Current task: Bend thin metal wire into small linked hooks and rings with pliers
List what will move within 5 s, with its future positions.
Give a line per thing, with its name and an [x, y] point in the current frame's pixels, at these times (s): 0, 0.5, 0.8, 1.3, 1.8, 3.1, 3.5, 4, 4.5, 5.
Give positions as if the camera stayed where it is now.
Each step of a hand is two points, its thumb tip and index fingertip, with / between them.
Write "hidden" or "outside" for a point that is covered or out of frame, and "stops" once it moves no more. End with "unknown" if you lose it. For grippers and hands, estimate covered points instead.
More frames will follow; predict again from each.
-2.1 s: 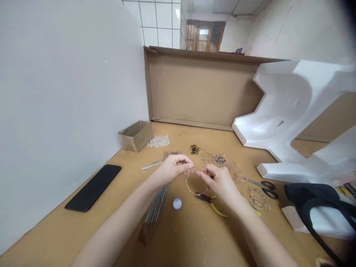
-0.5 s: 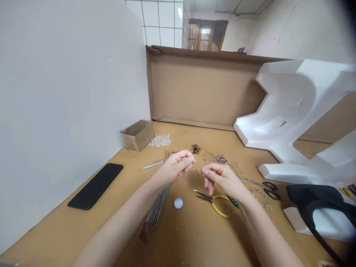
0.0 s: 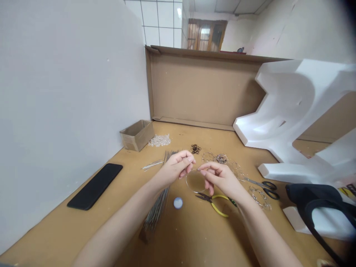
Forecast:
thin curved metal wire: [196, 181] [197, 180] [200, 173] [200, 168] [198, 168] [195, 173] [196, 177] [194, 181] [194, 183] [198, 182]
left hand: [194, 157]/[194, 164] [194, 157]/[193, 164] [193, 156]/[196, 159] [197, 161]/[198, 160] [196, 160]/[196, 162] [197, 160]/[197, 162] [200, 166]/[199, 169] [201, 170]/[200, 172] [201, 171]/[202, 176] [206, 175]/[203, 178]
right hand: [201, 172]/[199, 172] [200, 171]/[198, 171] [206, 164]/[204, 165] [207, 161]/[205, 163] [206, 163]/[205, 168] [202, 170]/[201, 166] [206, 163]/[204, 169] [205, 174]/[204, 175] [205, 171]/[208, 174] [206, 168]/[207, 173]

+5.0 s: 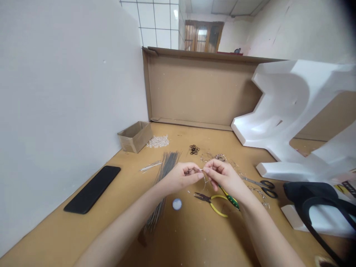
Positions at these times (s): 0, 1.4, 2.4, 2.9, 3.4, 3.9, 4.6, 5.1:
thin curved metal wire: [196, 182] [199, 175] [191, 174] [195, 170] [194, 174] [195, 176] [195, 179] [197, 180]
large green and yellow pliers: [228, 195] [228, 195] [224, 186] [235, 193] [220, 191] [220, 191] [218, 195] [216, 196]
left hand: [204, 175]/[201, 178] [203, 180]/[211, 171] [196, 165]/[202, 163] [199, 170]/[204, 164] [198, 173]/[204, 167] [200, 180]/[207, 174] [200, 168]/[203, 181] [201, 169]/[203, 181]
right hand: [203, 168]/[205, 174] [208, 162]/[210, 166] [234, 200]/[230, 183] [238, 212]/[223, 202] [226, 206]/[214, 197] [233, 208]/[216, 185] [230, 208]/[216, 189] [227, 215]/[216, 190]

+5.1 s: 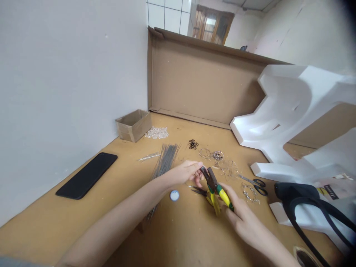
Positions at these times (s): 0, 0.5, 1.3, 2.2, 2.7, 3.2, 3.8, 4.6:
thin curved metal wire: [200, 174] [199, 174] [203, 177] [206, 176] [193, 156] [187, 149] [190, 149] [185, 154]
large green and yellow pliers: [217, 191] [215, 192] [218, 194] [222, 195] [209, 174] [203, 164] [204, 163] [212, 176]
left hand: [204, 164]/[205, 176] [204, 164]/[204, 176] [208, 171]/[208, 176] [210, 175]/[209, 177] [198, 154]/[195, 159] [192, 150]/[191, 151] [189, 144]/[192, 152] [184, 145]/[184, 154]
right hand: [226, 209]/[216, 185] [218, 208]/[208, 190] [224, 208]/[216, 203] [227, 210]/[218, 204] [213, 187]/[203, 171] [206, 177]/[197, 169] [208, 178]/[198, 167] [223, 183]/[214, 178]

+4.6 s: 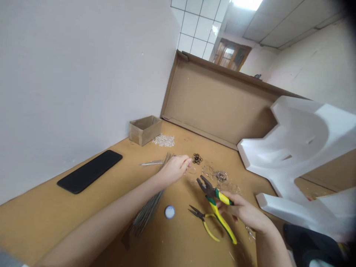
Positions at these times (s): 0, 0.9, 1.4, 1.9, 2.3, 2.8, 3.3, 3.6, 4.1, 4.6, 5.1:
thin curved metal wire: [190, 168] [183, 183] [178, 200] [177, 214] [178, 218] [185, 215] [190, 209] [189, 214] [190, 216] [193, 214] [189, 229]
large green and yellow pliers: [215, 199] [223, 197] stops
small yellow needle-nose pliers: [204, 218] [204, 218] [202, 215] [202, 210] [196, 221] [210, 206] [213, 202] [213, 202] [212, 202] [215, 202] [210, 203]
left hand: [190, 160]/[189, 168] [186, 169]/[185, 176] [181, 182]/[181, 192] [183, 188]/[183, 200] [185, 193]/[184, 203] [185, 194]/[187, 205] [192, 206]/[190, 215] [193, 218]/[188, 223] [193, 221]/[193, 231] [193, 217]/[195, 221] [196, 231]/[194, 236]
right hand: [225, 209]/[216, 202] [221, 209]/[218, 197] [212, 225]/[206, 208] [189, 213]/[192, 208] [187, 221]/[185, 214] [194, 209]/[196, 208] [201, 207]/[202, 205] [200, 208]/[201, 206] [198, 210]/[200, 209] [202, 208]/[204, 208] [197, 211]/[198, 209]

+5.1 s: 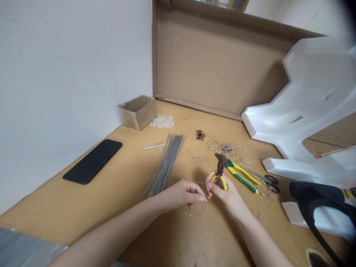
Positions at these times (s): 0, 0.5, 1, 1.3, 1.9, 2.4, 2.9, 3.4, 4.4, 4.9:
thin curved metal wire: [201, 200] [190, 188] [192, 188] [192, 187] [184, 190] [186, 188] [182, 195] [183, 195] [183, 198] [183, 199]
small yellow needle-nose pliers: [219, 175] [218, 187] [212, 194] [212, 195] [210, 200] [211, 196] [213, 192] [213, 189] [211, 191] [211, 191]
left hand: [207, 201]/[206, 205] [195, 173]/[197, 179] [197, 177]/[198, 183] [198, 177]/[197, 183] [194, 171]/[194, 175] [196, 177]/[192, 179] [195, 174]/[194, 177] [195, 175]/[191, 178] stops
right hand: [207, 184]/[207, 182] [215, 193]/[213, 192] [214, 199]/[210, 200] [216, 200]/[212, 201] [213, 202]/[214, 209] unknown

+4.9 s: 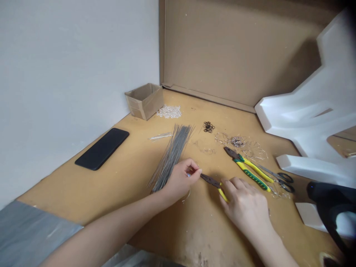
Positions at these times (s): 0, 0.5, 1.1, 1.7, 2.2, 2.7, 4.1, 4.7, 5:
thin curved metal wire: [190, 192] [189, 193] [189, 188] [189, 188] [187, 186] [187, 190] [208, 181] [189, 188] [189, 189]
small yellow needle-nose pliers: [220, 187] [220, 188] [225, 184] [221, 184] [221, 184] [221, 184] [230, 173] [221, 175] [223, 182]
left hand: [201, 170]/[198, 173] [201, 171]/[198, 173] [193, 159]/[190, 161] [193, 158]/[188, 160] [194, 162]/[189, 163] [197, 164]/[192, 165] [207, 179]/[211, 179] [203, 168]/[201, 172] [205, 171]/[203, 176]
right hand: [223, 189]/[224, 188] [222, 190]/[225, 191] [223, 186]/[226, 181] unknown

